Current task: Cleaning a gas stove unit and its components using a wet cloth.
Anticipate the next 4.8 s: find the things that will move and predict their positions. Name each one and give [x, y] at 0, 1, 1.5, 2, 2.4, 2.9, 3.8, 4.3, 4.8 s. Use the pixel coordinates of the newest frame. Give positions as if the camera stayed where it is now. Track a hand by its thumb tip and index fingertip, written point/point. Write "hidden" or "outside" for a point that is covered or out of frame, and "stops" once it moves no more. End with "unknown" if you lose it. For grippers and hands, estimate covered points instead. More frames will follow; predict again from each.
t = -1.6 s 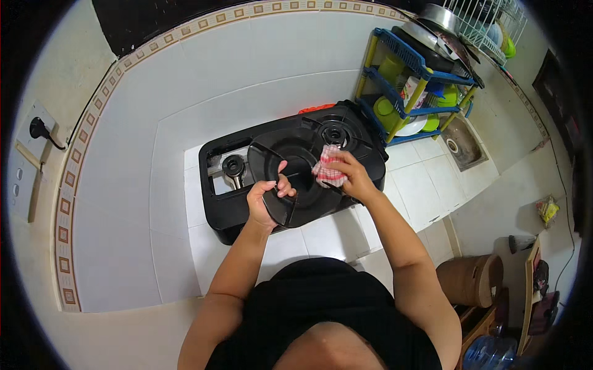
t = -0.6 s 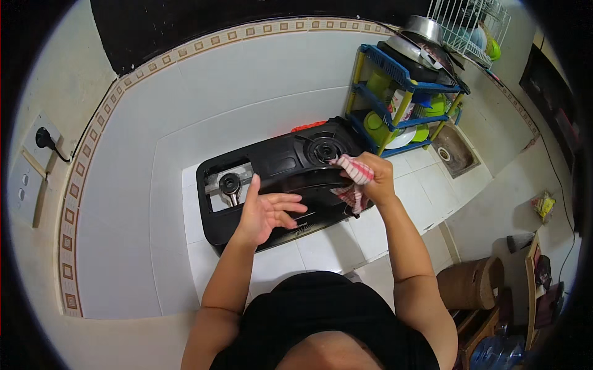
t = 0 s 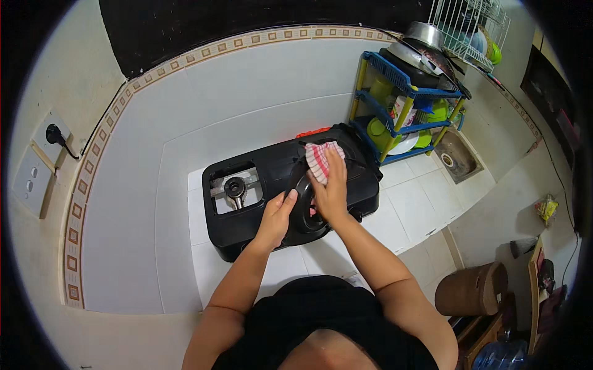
red and white checkered cloth: [322, 159] [306, 202] [329, 225] [277, 185] [314, 198] [322, 209] [301, 210] [325, 208] [319, 212]
black burner pan support: [313, 190] [301, 192] [287, 183] [306, 205] [304, 208] [303, 210] [299, 202] [282, 195] [287, 199]
left hand: [295, 191]/[308, 195] [259, 181]/[288, 184] [258, 180]/[275, 181] [280, 200]/[287, 193] [280, 203]/[292, 203] [275, 203]/[288, 204] [253, 187]/[290, 188] [252, 188]/[270, 191] [258, 194]/[275, 194]
right hand: [314, 173]/[326, 151] [289, 215]/[285, 200] [325, 204]/[325, 198] [280, 201]/[275, 187] [311, 179]/[311, 170] [326, 185]/[326, 176] [287, 225]/[279, 211] [325, 216]/[321, 207] [322, 200]/[319, 189]

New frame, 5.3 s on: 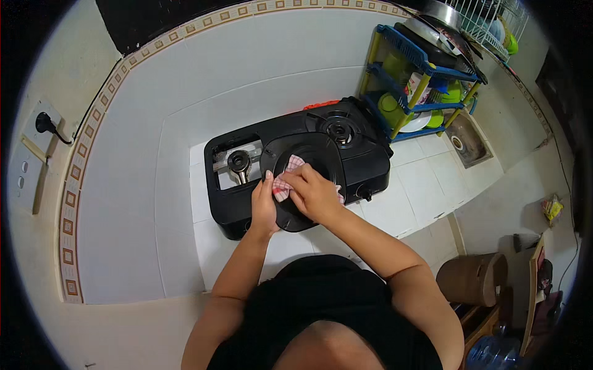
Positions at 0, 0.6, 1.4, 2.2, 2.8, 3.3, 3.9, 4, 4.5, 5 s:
red and white checkered cloth: [288, 179] [326, 185] [255, 177] [272, 197] [284, 142] [215, 161] [245, 200] [257, 205] [326, 166] [228, 205]
black burner pan support: [302, 180] [221, 173] [203, 229] [201, 232] [197, 239] [204, 252] [191, 263] [194, 261] [196, 257] [191, 272]
left hand: [268, 172]/[285, 172] [183, 182]/[208, 179] [174, 248]/[194, 242] [174, 253]/[195, 248] [165, 270]/[184, 260] [180, 282]/[191, 271] [166, 292]/[176, 278] [166, 290]/[178, 276] [168, 277]/[184, 268] [172, 295]/[184, 285]
right hand: [292, 189]/[285, 177] [322, 171]/[318, 161] [240, 169]/[236, 156] [266, 192]/[260, 184] [275, 127]/[280, 120] [205, 158]/[214, 154] [218, 232]/[208, 220] [227, 236]/[213, 223] [326, 176]/[325, 152] [232, 223]/[223, 199]

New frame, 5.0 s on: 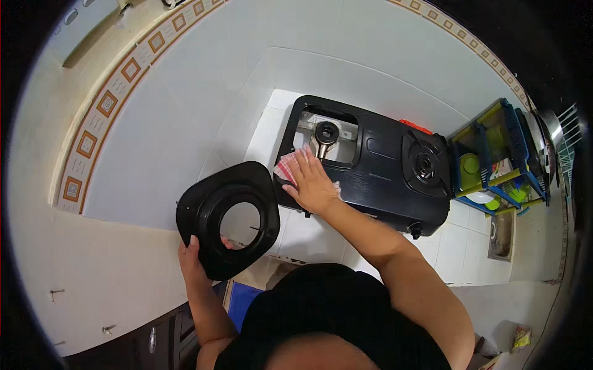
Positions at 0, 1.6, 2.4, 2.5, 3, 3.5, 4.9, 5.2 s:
red and white checkered cloth: [293, 167] [352, 199] [387, 185] [385, 184] [373, 143] [378, 139] [336, 179] [405, 196]
black burner pan support: [230, 220] [318, 137] [329, 134] stops
left hand: [192, 234]/[209, 228] [330, 189]/[330, 157] [331, 179]/[333, 160] [330, 178]/[333, 159] [330, 178]/[332, 160] [330, 174]/[332, 154] [282, 187]/[262, 172] [282, 191]/[265, 176]
right hand: [287, 186]/[292, 159] [342, 175]/[342, 156] [376, 203]/[381, 187] [374, 203]/[377, 184] [363, 138]/[365, 125] [368, 131]/[375, 120] [326, 197]/[323, 178] [395, 207]/[403, 194]

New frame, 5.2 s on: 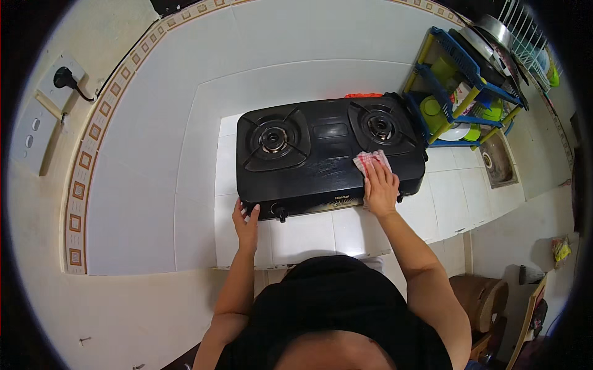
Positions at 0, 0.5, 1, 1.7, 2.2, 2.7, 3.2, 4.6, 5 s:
red and white checkered cloth: [372, 165] [286, 180] [375, 170] [333, 164] [326, 122] [331, 120] [359, 167] [383, 137] [399, 157]
black burner pan support: [380, 127] [380, 127] [380, 127] [380, 127] [380, 127] [380, 127] [380, 127] [357, 105] [360, 117]
left hand: [257, 206]/[239, 199] [256, 207]/[239, 198] [296, 183]/[286, 168] [329, 173]/[328, 166] [304, 195]/[306, 189] [291, 192]/[293, 186] [337, 176]/[338, 170] [354, 126]/[366, 120] [355, 140]/[370, 135]
right hand: [367, 179]/[369, 164] [286, 201]/[274, 185] [378, 188]/[368, 172] [332, 184]/[318, 172] [312, 109]/[311, 100] [322, 123]/[329, 111] [359, 183]/[355, 166] [394, 144]/[391, 128] [400, 153]/[394, 140]

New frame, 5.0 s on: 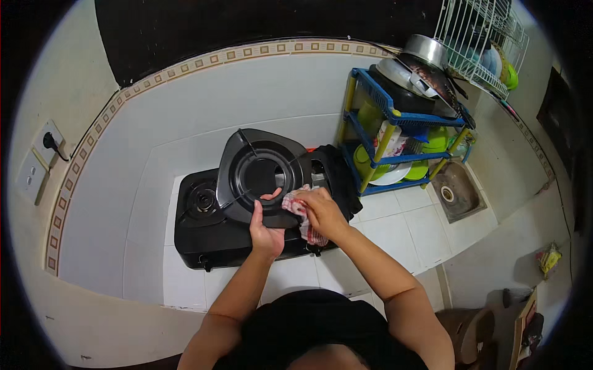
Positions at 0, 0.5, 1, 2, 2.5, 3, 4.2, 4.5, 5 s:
red and white checkered cloth: [305, 213] [311, 225] [326, 241] [340, 232] [343, 238] [352, 249] [353, 223] [350, 228] [370, 254]
black burner pan support: [263, 178] [291, 186] [309, 195] [321, 209] [329, 210] [326, 220] [324, 230] [325, 237] [304, 223]
left hand: [255, 200]/[271, 194] [270, 207]/[288, 207] [287, 212]/[305, 215] [299, 214]/[316, 219] [309, 208]/[327, 216] [306, 212]/[322, 220] [301, 223]/[321, 216] [305, 230]/[323, 222] [280, 226]/[298, 211]
right hand: [308, 208]/[297, 197] [322, 232]/[308, 218] [333, 242]/[328, 231] [343, 252]/[338, 238] [349, 250]/[344, 237] [360, 261]/[356, 249] [357, 235]/[350, 226] [356, 232]/[348, 226] [376, 243]/[366, 236]

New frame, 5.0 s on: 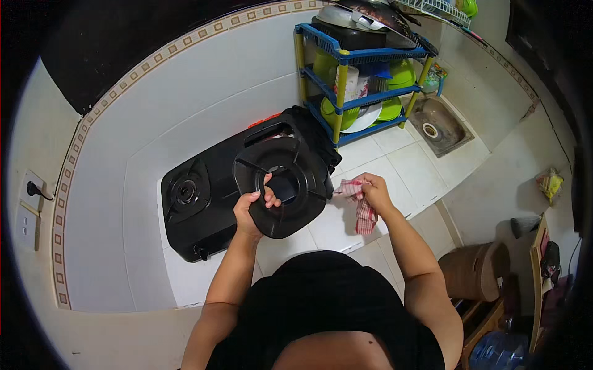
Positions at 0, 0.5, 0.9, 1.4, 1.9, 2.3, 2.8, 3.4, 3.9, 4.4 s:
red and white checkered cloth: [359, 203] [309, 168] [325, 170] [295, 172] [278, 174] [270, 168] [285, 208] [309, 185] [312, 200] [318, 167]
black burner pan support: [281, 186] [304, 201] [302, 198] [295, 195] [290, 170] [288, 166] [282, 165] [274, 166] [275, 173] [285, 181]
left hand: [254, 194]/[270, 176] [276, 202]/[297, 185] [281, 209]/[297, 185] [273, 191]/[289, 184] [260, 170]/[285, 162] [250, 167]/[280, 155] [261, 170]/[274, 166] [248, 170]/[268, 161] [245, 175]/[268, 171] [251, 180]/[280, 183]
right hand: [362, 191]/[350, 185] [324, 182]/[313, 180] [331, 147]/[327, 142] [295, 174]/[286, 162] [280, 177]/[272, 164] [275, 177]/[266, 162] [295, 207]/[287, 208] [307, 196]/[295, 185] [325, 207]/[313, 203] [322, 176]/[317, 169]

